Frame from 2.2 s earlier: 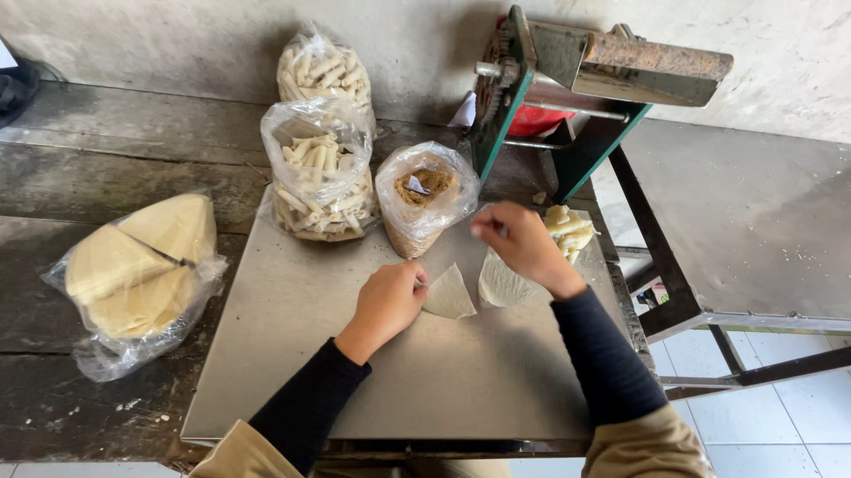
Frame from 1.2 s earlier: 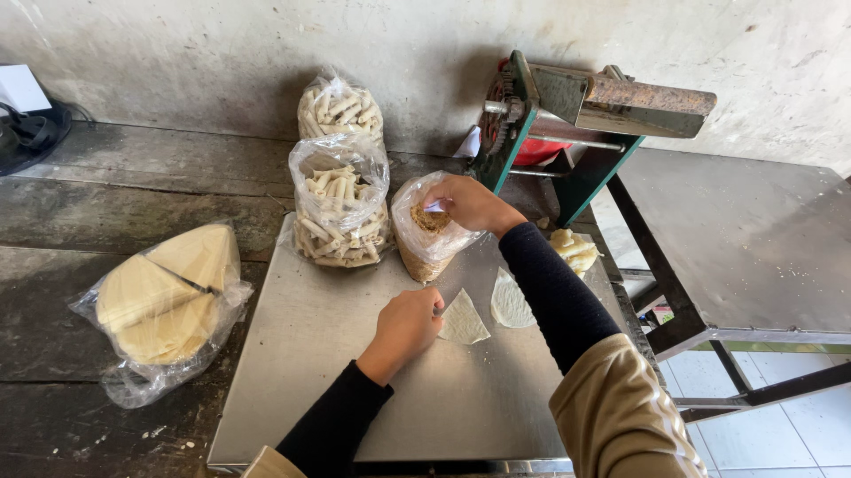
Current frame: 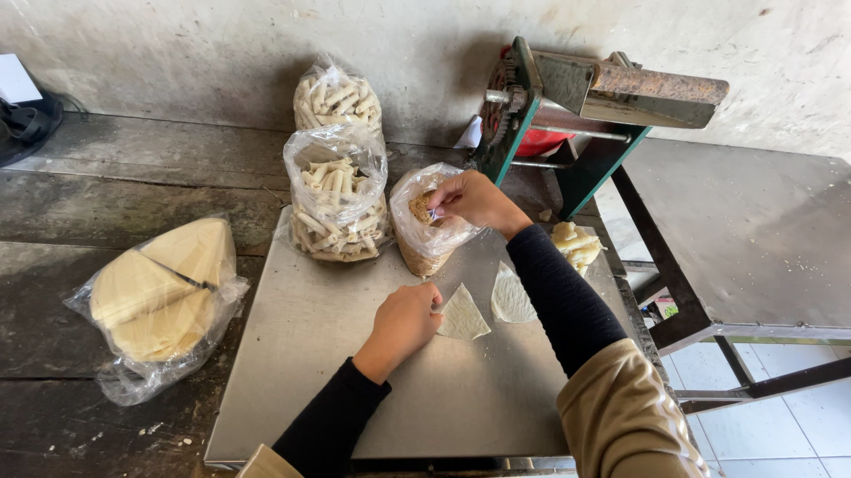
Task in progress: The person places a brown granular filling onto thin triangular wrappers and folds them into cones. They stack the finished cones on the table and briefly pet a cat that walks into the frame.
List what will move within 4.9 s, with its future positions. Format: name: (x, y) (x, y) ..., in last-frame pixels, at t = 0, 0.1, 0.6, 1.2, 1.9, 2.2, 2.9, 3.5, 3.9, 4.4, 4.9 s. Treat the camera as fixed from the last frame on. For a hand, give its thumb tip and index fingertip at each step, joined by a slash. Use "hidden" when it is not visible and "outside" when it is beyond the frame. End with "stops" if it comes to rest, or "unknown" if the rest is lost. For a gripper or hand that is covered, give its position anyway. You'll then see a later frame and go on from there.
small white paper scoop: (435, 212) (439, 205) (443, 195) (464, 308) hidden hidden (448, 208) (440, 205) stops
left hand: (440, 317)/(435, 303) (440, 316)/(435, 303) (440, 319)/(435, 305) (438, 319)/(437, 306) (442, 320)/(438, 303) (443, 319)/(438, 301) (451, 322)/(446, 305) (460, 322)/(449, 308) (460, 320)/(449, 301) (459, 320)/(446, 301) (456, 344)/(457, 324)
right hand: (434, 212)/(426, 208) (437, 203)/(430, 198) (444, 192)/(439, 183) (477, 303)/(469, 299) (472, 326)/(463, 314) (484, 331)/(472, 317) (463, 218)/(470, 202) (486, 329)/(493, 325) (481, 322)/(485, 309) (474, 327)/(467, 313) (471, 335)/(464, 321)

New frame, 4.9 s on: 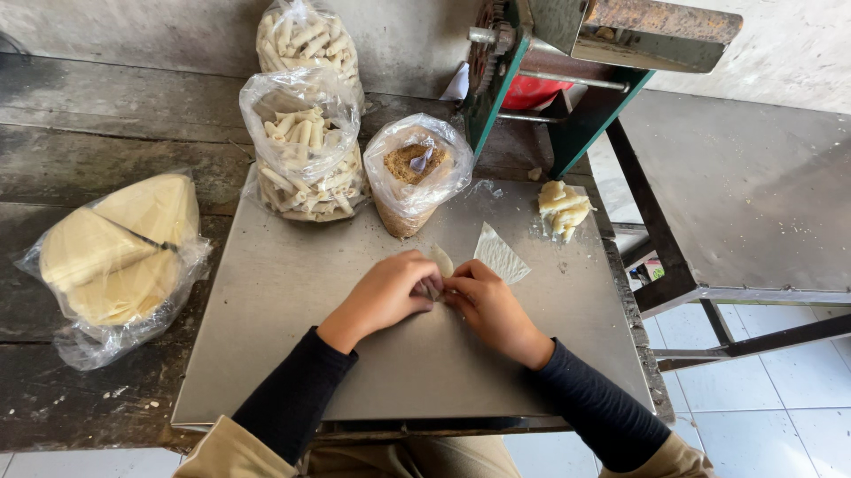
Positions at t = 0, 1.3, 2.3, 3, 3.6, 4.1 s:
left hand: (434, 307)/(434, 287) (439, 278)/(431, 273) (440, 277)/(429, 274) (437, 280)/(426, 274) (443, 273)/(430, 266) (437, 267)/(425, 265)
right hand: (450, 298)/(442, 284) (447, 280)/(449, 274) (450, 279)/(451, 271) (449, 281)/(454, 271) (452, 267)/(449, 260) (451, 263)/(448, 258)

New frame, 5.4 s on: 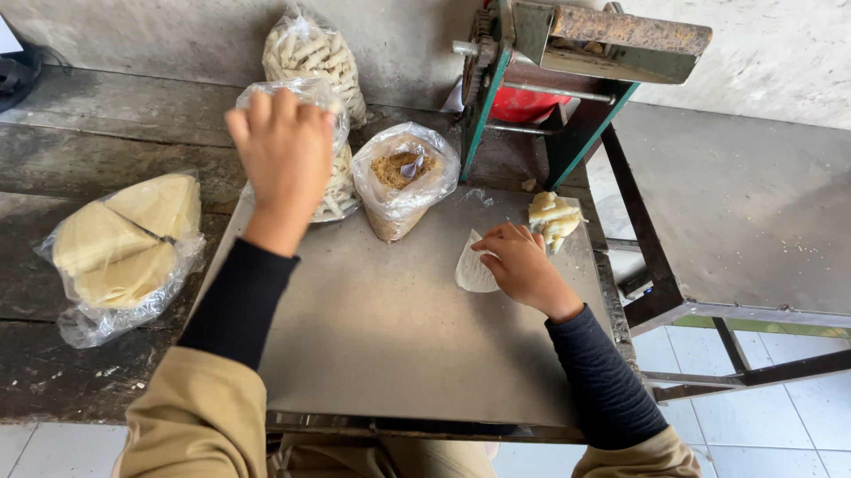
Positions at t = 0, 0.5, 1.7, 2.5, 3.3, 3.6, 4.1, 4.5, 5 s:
small white paper scoop: (410, 169) (410, 169) hidden (405, 166) (411, 162) (436, 164) (478, 266) (471, 267) hidden
thin triangular wrapper: (476, 268) (485, 268) (437, 250) (437, 252) (446, 255) (448, 259) (457, 260) stops
left hand: (338, 115)/(315, 121) (468, 284)/(449, 272) (453, 269)/(450, 254) (447, 271)/(447, 257) stops
right hand: (485, 260)/(475, 252) (496, 242)/(498, 235) (417, 145)/(412, 147) (408, 155)/(393, 152) (411, 158)/(409, 154) (441, 161)/(437, 158) (488, 266)/(483, 260) (483, 265)/(480, 258) (483, 276)/(469, 264)

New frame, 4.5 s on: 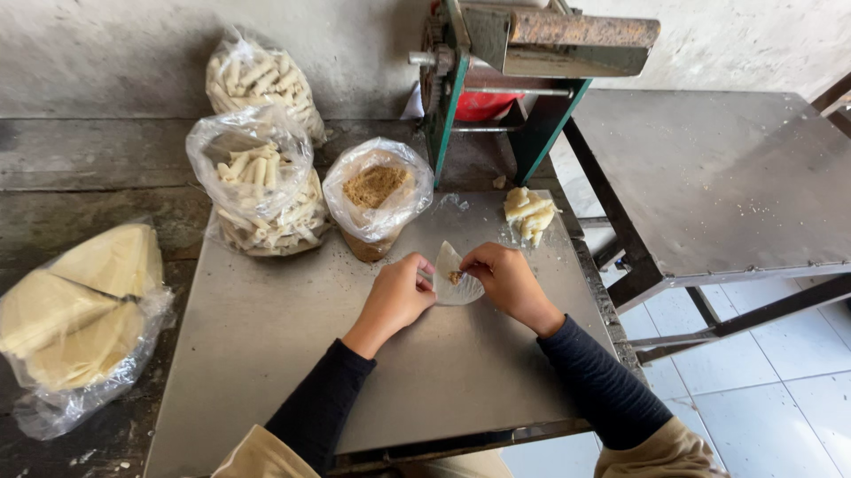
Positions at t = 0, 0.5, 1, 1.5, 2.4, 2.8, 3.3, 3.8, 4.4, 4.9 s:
small white paper scoop: (457, 275) hidden hidden hidden (370, 188) stops
left hand: (433, 293)/(429, 272) (434, 290)/(429, 269) (433, 289)/(429, 269) (435, 287)/(431, 269) (447, 284)/(441, 268) (447, 283)/(440, 269) (456, 294)/(447, 275) (449, 303)/(447, 289) (450, 287)/(445, 281) (449, 279)/(440, 275)
right hand: (470, 272)/(465, 265) (472, 284)/(457, 275) (468, 291)/(457, 282) (481, 276)/(470, 269) (485, 288)/(494, 278) (473, 286)/(474, 275) (465, 290)/(454, 273) (467, 290)/(456, 282) (458, 294)/(456, 285) (456, 275)/(461, 268)

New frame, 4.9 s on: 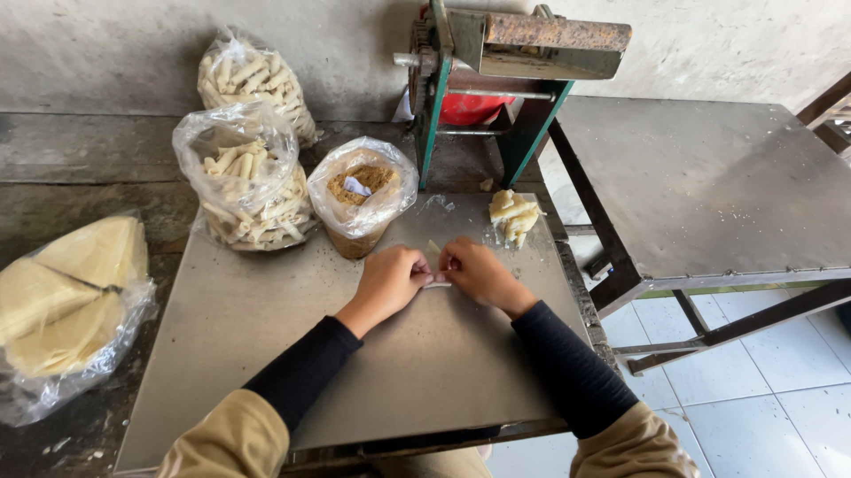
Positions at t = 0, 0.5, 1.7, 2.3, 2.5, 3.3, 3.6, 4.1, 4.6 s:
thin triangular wrapper: (436, 275) (434, 269) (433, 267) (434, 277) (435, 283) (430, 265) (428, 258) (400, 178) hidden
left hand: (432, 277)/(423, 274) (430, 275)/(420, 276) (432, 270)/(424, 269) (429, 281)/(423, 276) (429, 284)/(424, 282) (420, 275)/(425, 270) (419, 266)/(426, 256) (395, 189)/(380, 186) (87, 266)/(29, 235)
right hand: (439, 273)/(444, 267) (441, 273)/(449, 273) (444, 271)/(444, 263) (446, 281)/(444, 272) (444, 282)/(444, 276) (458, 271)/(432, 246) (472, 273)/(434, 250) (488, 260)/(458, 228) (466, 261)/(452, 239)

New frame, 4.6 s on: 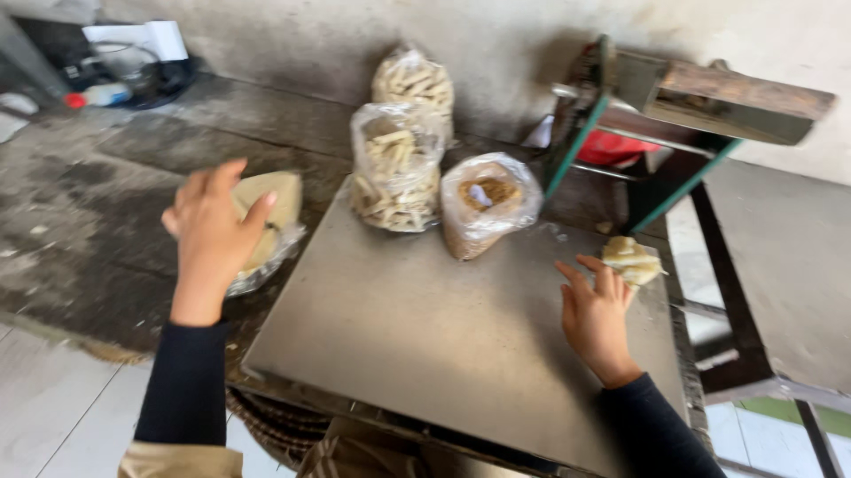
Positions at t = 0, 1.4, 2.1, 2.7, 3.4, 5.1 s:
clear plastic bag of wrappers: (266, 223) (209, 253) (216, 249) (192, 254) (173, 255) (225, 232)
small stack of triangular wrappers: hidden hidden hidden hidden (235, 300) (594, 280)
left hand: (270, 203)/(243, 169) (204, 354)/(156, 302) (178, 336)/(190, 313) (180, 347)/(182, 303) (184, 319)/(188, 290) (104, 299)/(95, 289)
right hand: (568, 292)/(561, 267) (249, 289)/(250, 280) (218, 285)/(219, 274) (233, 270)/(238, 266) (246, 293)/(252, 286) (631, 275)/(616, 263)

